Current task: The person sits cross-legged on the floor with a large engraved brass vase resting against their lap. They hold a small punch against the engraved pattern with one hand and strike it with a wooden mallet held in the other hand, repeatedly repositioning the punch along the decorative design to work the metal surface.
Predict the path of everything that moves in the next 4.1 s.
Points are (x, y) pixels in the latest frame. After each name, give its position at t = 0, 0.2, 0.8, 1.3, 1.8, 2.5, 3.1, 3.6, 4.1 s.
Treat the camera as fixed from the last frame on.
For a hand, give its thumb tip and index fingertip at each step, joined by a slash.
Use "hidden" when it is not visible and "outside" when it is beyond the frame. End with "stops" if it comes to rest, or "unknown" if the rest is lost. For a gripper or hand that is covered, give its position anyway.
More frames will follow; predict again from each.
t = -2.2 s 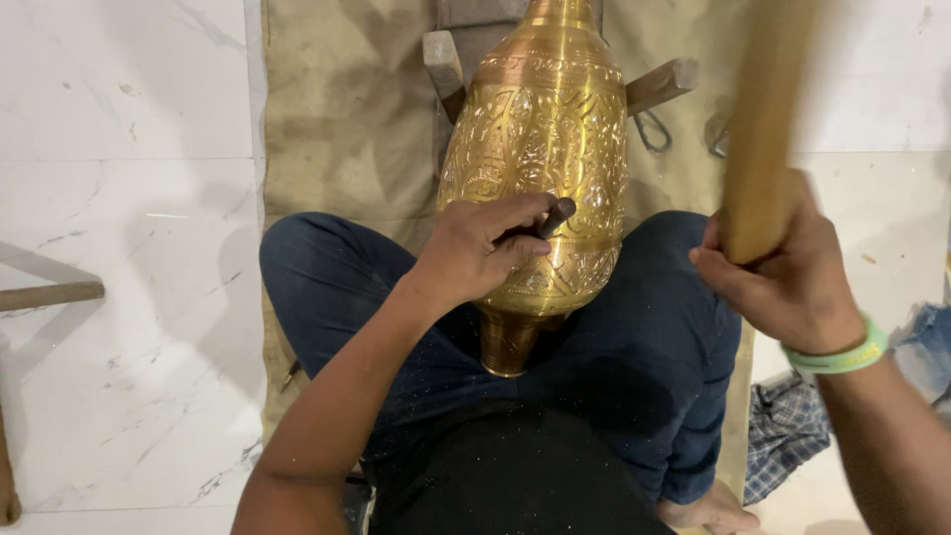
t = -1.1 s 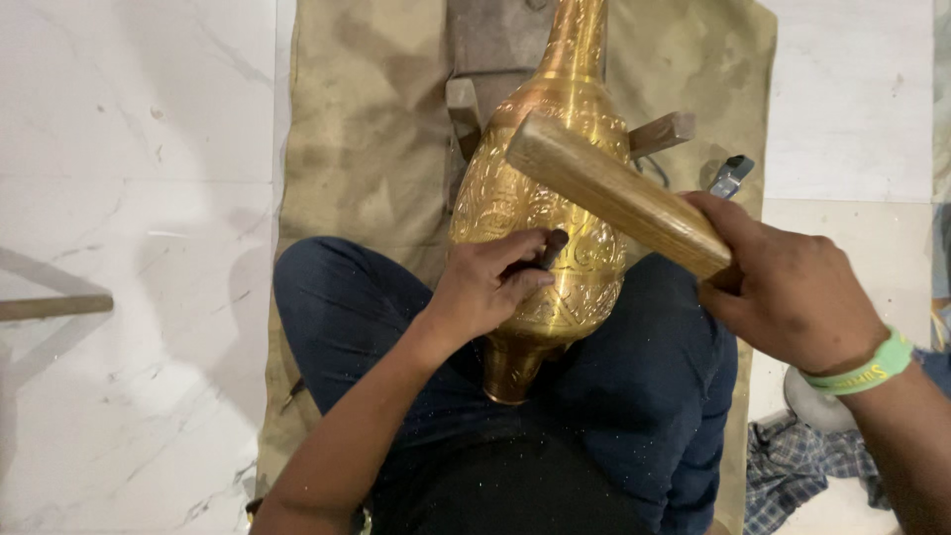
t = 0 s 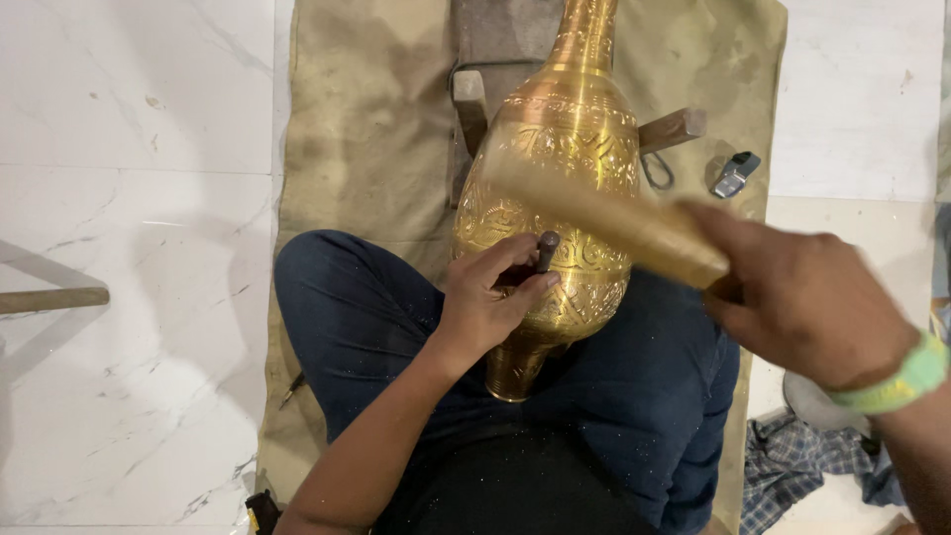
wooden mallet stick: (642, 230) (656, 224) (632, 231) (624, 206) (672, 215) (603, 229) (608, 226) (591, 259) (627, 219)
small dark metal punch: (545, 253) (551, 250) (551, 254) (534, 257) (515, 267) (527, 266) (501, 279) (508, 283) (525, 268)
left hand: (553, 281)/(542, 241) (556, 282)/(551, 236) (555, 281)/(548, 238) (548, 278)/(529, 249) (527, 286)/(515, 258) (531, 291)/(525, 259) (522, 291)/(504, 269) (526, 289)/(511, 279) (527, 291)/(523, 261)
right hand: (706, 295)/(680, 209) (717, 284)/(695, 196) (685, 282)/(664, 199) (693, 281)/(664, 202) (686, 284)/(711, 212) (657, 288)/(642, 196) (676, 284)/(662, 186) (656, 291)/(627, 225) (672, 289)/(665, 195)

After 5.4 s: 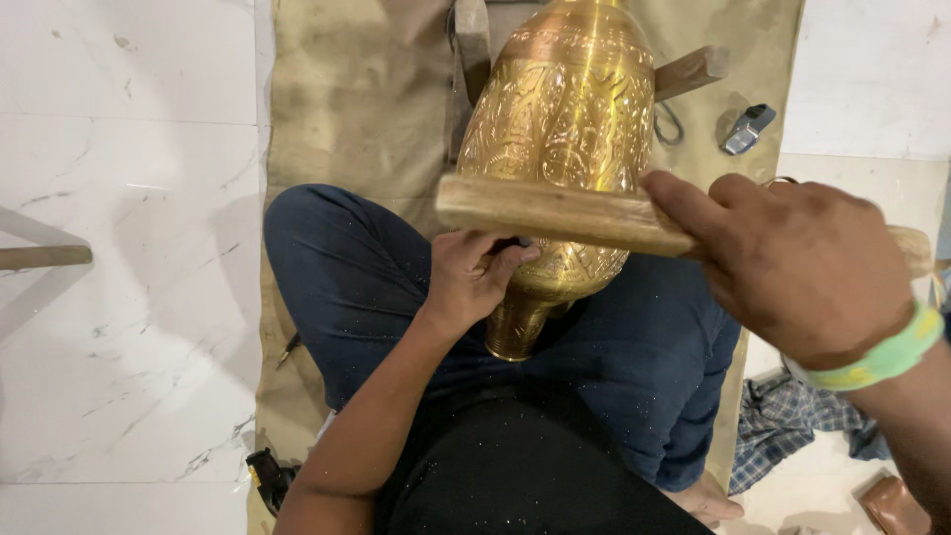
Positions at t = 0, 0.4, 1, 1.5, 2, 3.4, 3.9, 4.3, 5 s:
wooden mallet stick: (632, 223) (630, 223) (661, 176) (640, 250) (707, 223) (751, 245) (650, 138) (633, 134) (668, 177)
small dark metal punch: (523, 242) (519, 241) (501, 248) (500, 261) (440, 108) (508, 191) (511, 191) (517, 192) (523, 198)
left hand: (532, 249)/(530, 226) (534, 250)/(515, 237) (510, 263)/(503, 234) (519, 265)/(515, 235) (477, 82)/(478, 66) (534, 216)/(512, 182) (536, 213)/(506, 170) (538, 219)/(521, 192) (536, 225)/(523, 187)
right hand: (686, 252)/(684, 143) (693, 257)/(665, 172) (693, 245)/(718, 165) (680, 268)/(673, 204) (645, 259)/(676, 186) (670, 283)/(708, 264) (692, 208)/(703, 127) (715, 183)/(670, 121) (721, 217)/(697, 142)

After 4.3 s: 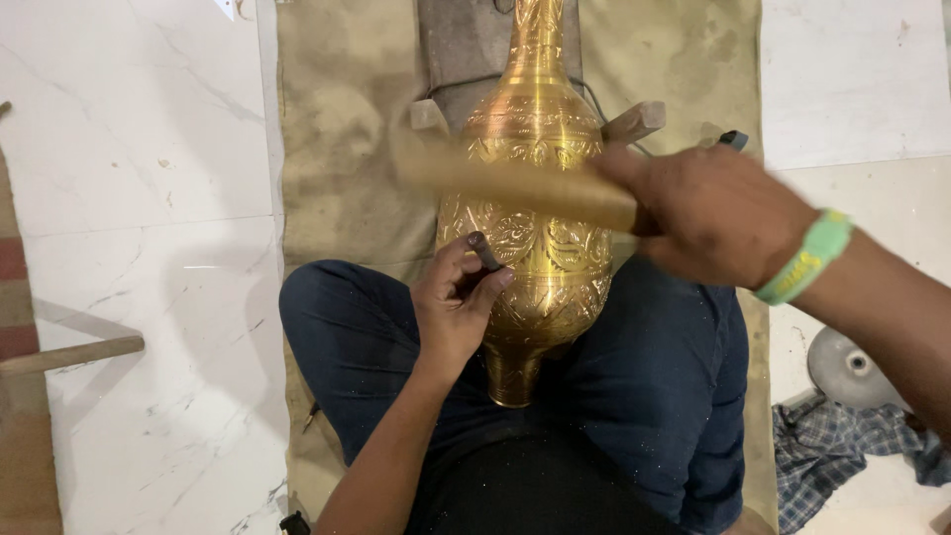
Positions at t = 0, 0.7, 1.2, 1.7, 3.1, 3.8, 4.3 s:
wooden mallet stick: (572, 193) (613, 226) (561, 196) (615, 242) (646, 257) (615, 231) (603, 258)
small dark metal punch: (484, 253) (491, 257) (486, 255) (501, 266) (515, 265) (506, 268) (518, 282)
left hand: (508, 274)/(488, 253) (507, 279)/(490, 247) (507, 274)/(485, 246) (514, 284)/(506, 256) (516, 295)/(514, 257) (525, 289)/(506, 253) (530, 294)/(519, 265)
right hand: (652, 229)/(604, 178) (669, 257)/(633, 193) (641, 245)/(590, 166) (650, 273)/(621, 195) (665, 319)/(651, 234) (666, 293)/(670, 225) (663, 290)/(630, 222)

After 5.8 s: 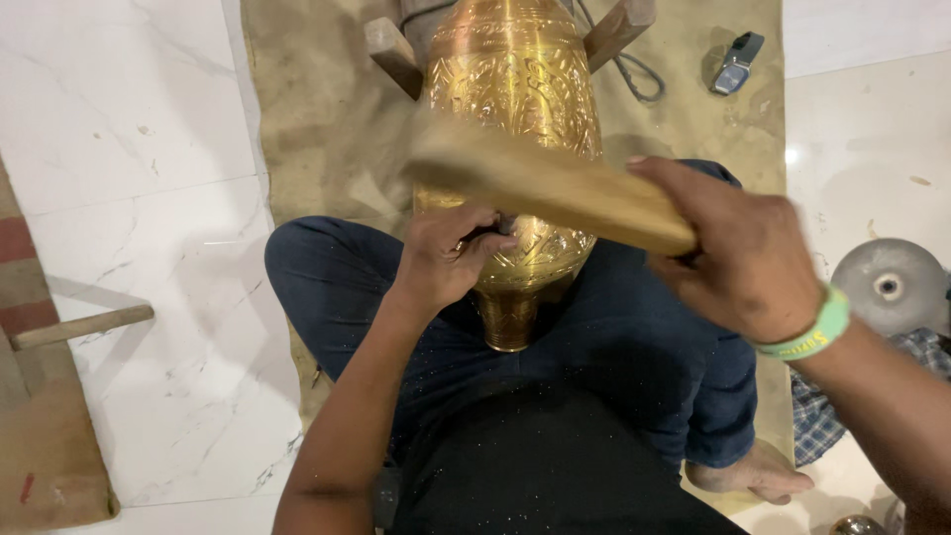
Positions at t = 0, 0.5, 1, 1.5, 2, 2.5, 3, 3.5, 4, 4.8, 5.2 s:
wooden mallet stick: (597, 196) (638, 117) (603, 184) (674, 212) (611, 179) (595, 223) (665, 176) (621, 227) (653, 218) (647, 173) (672, 222)
small dark metal punch: (505, 224) (496, 212) (510, 217) (472, 208) (503, 231) (515, 242) (515, 232) (519, 241) (520, 239) (498, 227) (510, 231)
left hand: (512, 243)/(500, 220) (512, 232)/(494, 196) (518, 242)/(506, 213) (499, 233)/(483, 205) (521, 246)/(502, 220) (526, 254)/(516, 227) (529, 253)/(515, 231) (524, 260)/(518, 239) (527, 260)/(519, 230) (515, 245)/(500, 214) (521, 251)/(513, 224)
right hand: (642, 249)/(637, 169) (668, 213)/(684, 102) (657, 254)/(645, 168) (668, 277)/(699, 203) (663, 246)/(676, 176) (659, 259)/(646, 182) (679, 258)/(701, 166) (674, 279)/(653, 203) (664, 264)/(679, 180) (659, 245)/(702, 178) (697, 283)/(701, 194)

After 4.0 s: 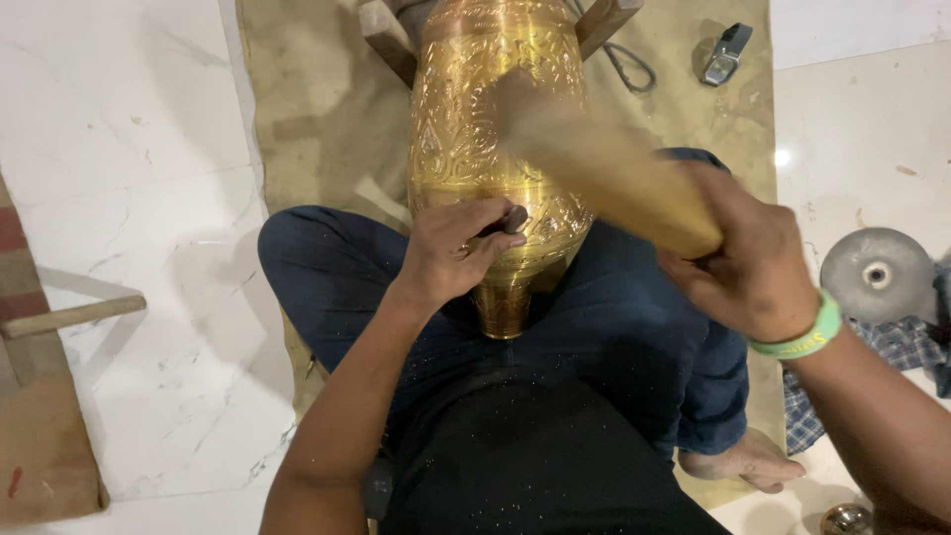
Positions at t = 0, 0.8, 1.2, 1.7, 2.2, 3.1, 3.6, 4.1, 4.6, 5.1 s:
wooden mallet stick: (642, 193) (637, 152) (662, 201) (718, 243) (723, 215) (643, 174) (740, 211) (680, 196) (566, 92) (596, 114)
small dark metal punch: (513, 220) (491, 208) (503, 211) (529, 217) (445, 173) (501, 188) (520, 202) (442, 154) (456, 162) (474, 167)
left hand: (520, 241)/(512, 210) (508, 226)/(493, 195) (514, 232)/(506, 203) (507, 232)/(531, 196) (477, 197)/(450, 154) (500, 215)/(495, 180) (503, 217)/(524, 179) (476, 187)/(455, 151) (479, 184)/(450, 146) (488, 197)/(470, 157)
right hand: (654, 240)/(667, 153) (649, 225)/(690, 156) (687, 262)/(689, 171) (675, 287)/(700, 227) (644, 274)/(682, 216) (668, 222)/(665, 134) (668, 259)/(713, 197) (664, 247)/(694, 173) (620, 156)/(606, 51) (629, 174)/(606, 79)

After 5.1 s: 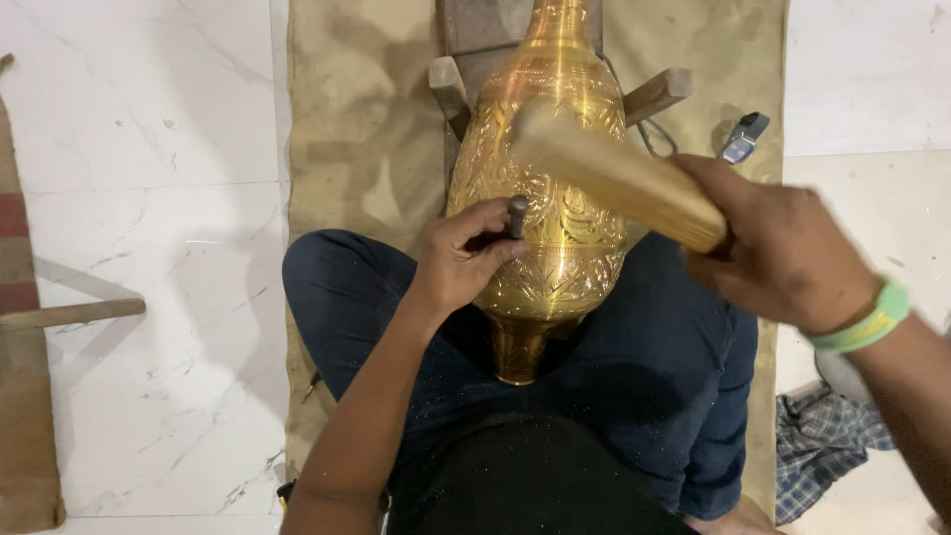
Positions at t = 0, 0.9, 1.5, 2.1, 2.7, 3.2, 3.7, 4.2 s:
wooden mallet stick: (648, 190) (742, 221) (759, 270) (651, 197) (691, 229) (700, 235) (661, 220) (676, 231)
small dark metal punch: (516, 218) (432, 216) (531, 228) (530, 231) (532, 246) (533, 246) (539, 238) (540, 239)
left hand: (526, 249)/(513, 209) (457, 234)/(433, 204) (554, 247)/(531, 215) (556, 247)/(526, 217) (550, 244)/(525, 228) (550, 247)/(523, 226) (553, 247)/(527, 224) (554, 248)/(532, 230)
right hand: (672, 248)/(662, 162) (695, 280)/(734, 216) (652, 318)/(701, 294) (697, 253)/(690, 170) (732, 260)/(694, 171) (735, 259)/(706, 178) (745, 270)/(708, 190) (737, 286)/(699, 186)

